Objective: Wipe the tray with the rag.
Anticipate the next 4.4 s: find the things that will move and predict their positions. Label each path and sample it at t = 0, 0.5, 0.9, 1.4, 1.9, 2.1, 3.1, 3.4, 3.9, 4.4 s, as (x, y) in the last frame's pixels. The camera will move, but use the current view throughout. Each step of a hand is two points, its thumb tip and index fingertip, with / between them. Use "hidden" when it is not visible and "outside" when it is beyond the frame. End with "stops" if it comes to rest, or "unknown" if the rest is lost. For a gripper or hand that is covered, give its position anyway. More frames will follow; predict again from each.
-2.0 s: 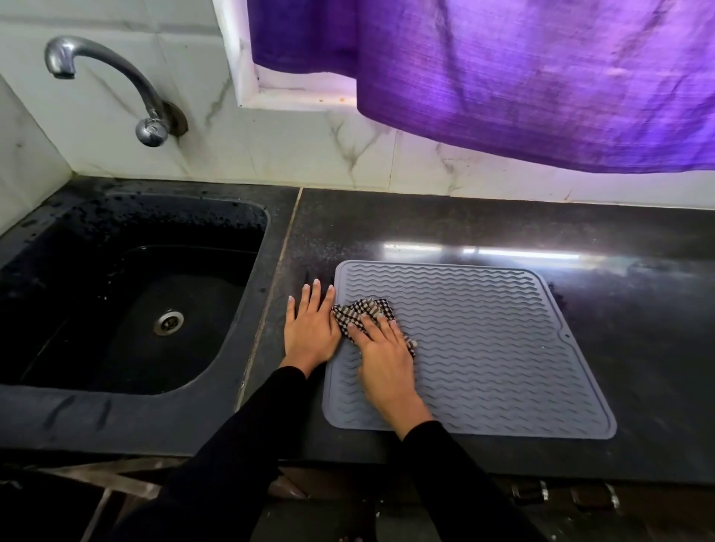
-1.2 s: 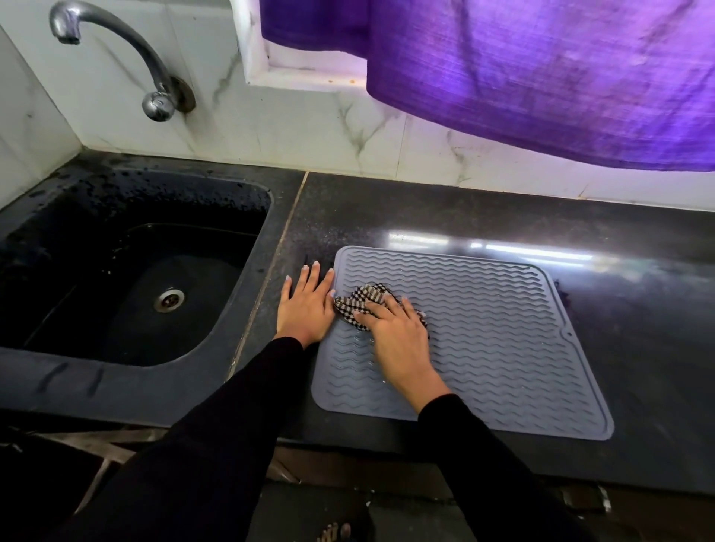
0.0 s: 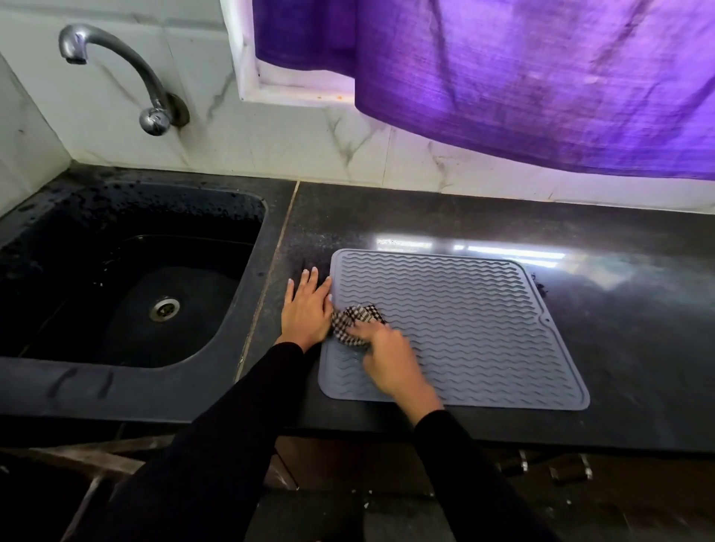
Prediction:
black and white checkered rag: (360, 324) (369, 334) (362, 331) (390, 350) (373, 347) (396, 349) (420, 359) (470, 343) (441, 344) (390, 344)
left hand: (327, 292)/(325, 274) (331, 307)/(320, 285) (335, 312)/(321, 286) (332, 309)/(320, 286) stops
right hand: (372, 350)/(347, 320) (390, 353)/(363, 333) (365, 362)/(349, 324) (416, 352)/(392, 353) (402, 369)/(370, 357) (425, 365)/(393, 353) (452, 379)/(421, 362) (489, 337)/(469, 329) (432, 359)/(428, 356) (415, 369)/(390, 343)

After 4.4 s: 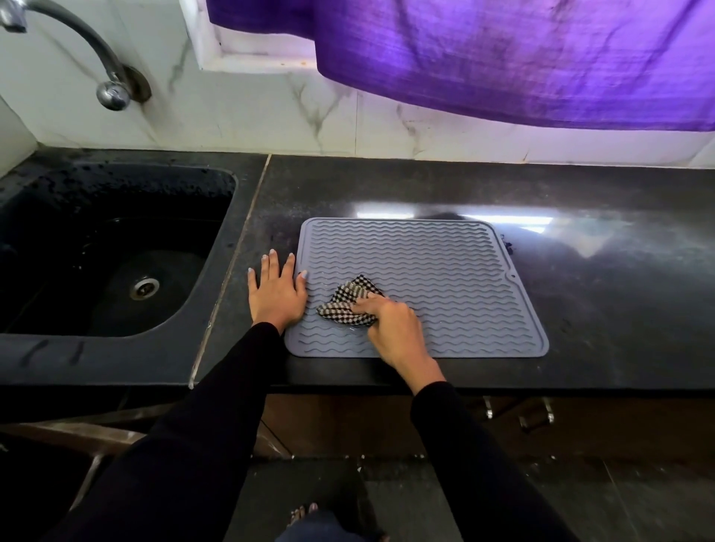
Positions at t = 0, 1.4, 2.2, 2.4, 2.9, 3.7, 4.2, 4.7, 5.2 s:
black and white checkered rag: (353, 303) (416, 238) (412, 232) (383, 254) (419, 233) (491, 197) (445, 239) (471, 256) (514, 262)
left hand: (301, 270)/(288, 253) (301, 271)/(288, 251) (305, 256)/(288, 241) (317, 251)/(296, 230) (319, 253)/(298, 234) (318, 254)/(306, 233) stops
right hand: (378, 325)/(354, 303) (420, 254)/(411, 237) (417, 245)/(408, 230) (378, 279)/(379, 248) (428, 223)/(421, 230) (484, 210)/(491, 204) (444, 253)/(446, 240) (485, 281)/(471, 254) (522, 270)/(519, 251)

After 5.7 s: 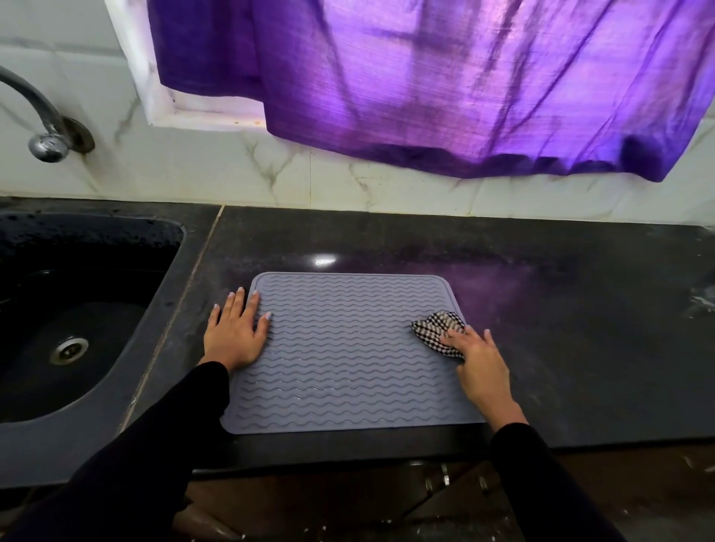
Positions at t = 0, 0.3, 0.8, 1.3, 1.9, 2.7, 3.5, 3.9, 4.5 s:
black and white checkered rag: (442, 333) (462, 312) (433, 338) (451, 362) (416, 338) (285, 377) (263, 368) (314, 373) (261, 362)
left hand: (266, 313)/(253, 291) (266, 312)/(253, 291) (262, 312)/(253, 293) (260, 332)/(246, 307) (253, 331)/(246, 309) (241, 343)/(230, 320) (234, 347)/(231, 321) (237, 346)/(232, 322) (240, 349)/(231, 321)
right hand: (467, 363)/(444, 329) (478, 333)/(470, 314) (457, 371)/(435, 340) (457, 402)/(450, 362) (424, 371)/(421, 336) (310, 400)/(282, 373) (293, 384)/(263, 360) (347, 406)/(314, 384) (291, 383)/(259, 362)

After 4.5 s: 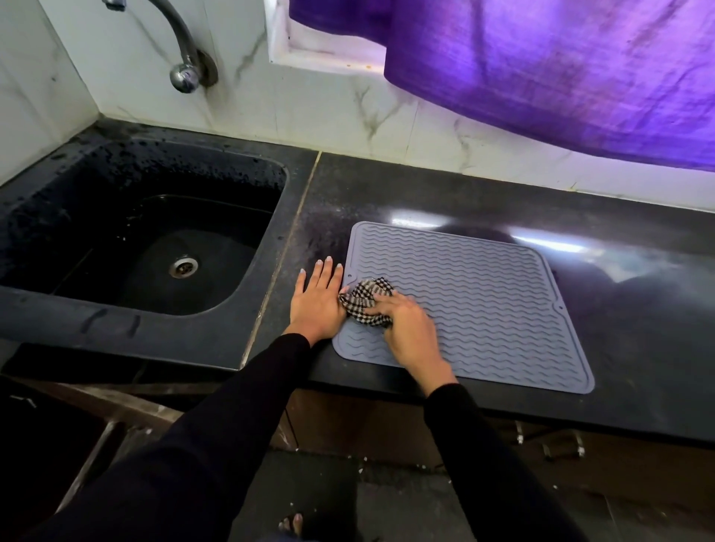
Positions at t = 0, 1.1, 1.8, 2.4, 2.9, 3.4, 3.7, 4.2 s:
black and white checkered rag: (369, 302) (395, 295) (372, 279) (372, 261) (414, 273) (380, 253) (420, 231) (418, 238)
left hand: (345, 288)/(337, 261) (351, 276)/(350, 252) (350, 279)/(349, 250) (348, 263)/(348, 236) (346, 257)/(350, 238) (347, 244)/(352, 218) (354, 239)/(353, 220) (355, 239)/(352, 219)
right hand: (395, 325)/(366, 301) (415, 315)/(395, 293) (391, 296)/(370, 276) (395, 279)/(377, 252) (440, 272)/(422, 274) (385, 278)/(377, 248) (430, 242)/(427, 232) (426, 256)/(415, 232)

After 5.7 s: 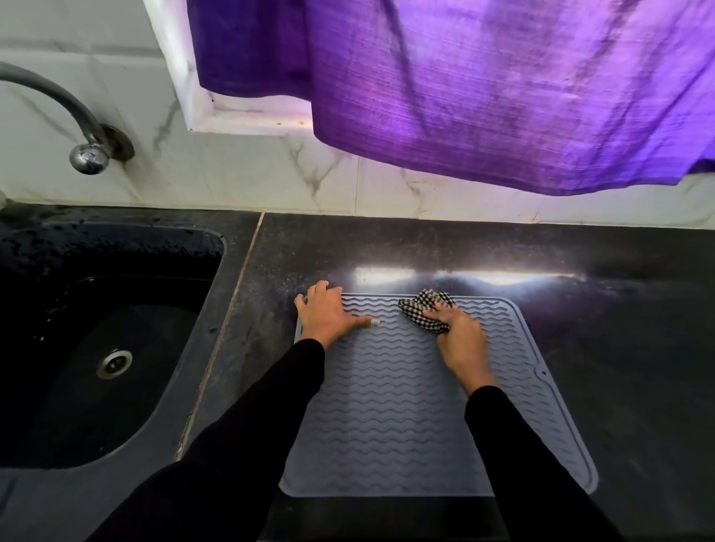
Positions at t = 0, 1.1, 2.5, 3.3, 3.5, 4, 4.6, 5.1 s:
black and white checkered rag: (428, 310) (383, 311) (416, 312) (405, 325) (398, 333) (410, 332) (412, 316) (420, 332)
left hand: (380, 321)/(341, 294) (321, 302)/(307, 282) (307, 309)/(299, 287) stops
right hand: (448, 339)/(427, 308) (402, 342)/(372, 319) (425, 316)/(422, 308) (417, 325)/(395, 303) (413, 336)/(404, 320) (383, 356)/(400, 326) (430, 281)/(418, 298) (434, 305)/(435, 311)

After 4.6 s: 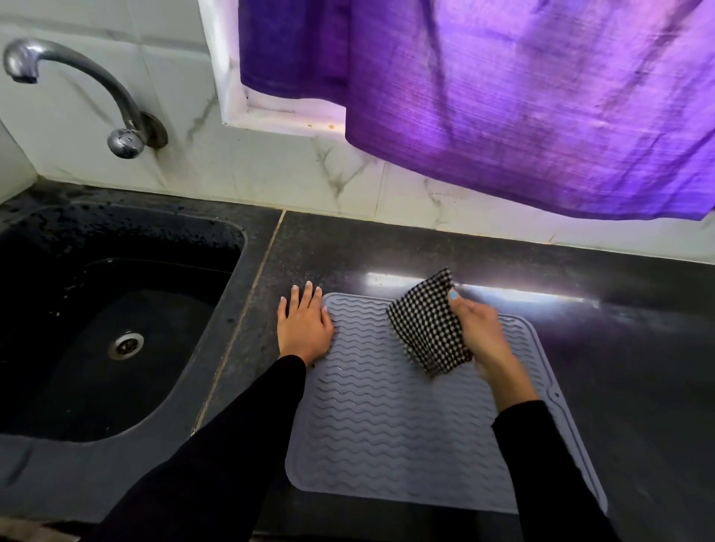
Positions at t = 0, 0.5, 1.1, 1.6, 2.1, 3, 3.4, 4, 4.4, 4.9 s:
black and white checkered rag: (430, 324) (435, 341) (418, 352) (380, 339) (401, 313) (351, 349) (389, 351) (343, 368) (394, 371) (357, 378)
left hand: (324, 307)/(316, 285) (323, 307)/(317, 284) (323, 308)/(317, 285) (322, 309)/(316, 286) (318, 310)/(319, 286) (320, 324)/(325, 299) (321, 325)/(326, 300) (317, 339)/(319, 307) (316, 338)/(320, 309) (317, 339)/(320, 313)
right hand: (451, 292)/(437, 307) (452, 316)/(451, 321) (409, 354)/(442, 351) (386, 360)/(371, 319) (413, 327)/(394, 325) (376, 351)/(350, 337) (406, 359)/(386, 346) (363, 388)/(341, 367) (412, 367)/(396, 359) (373, 400)/(354, 380)

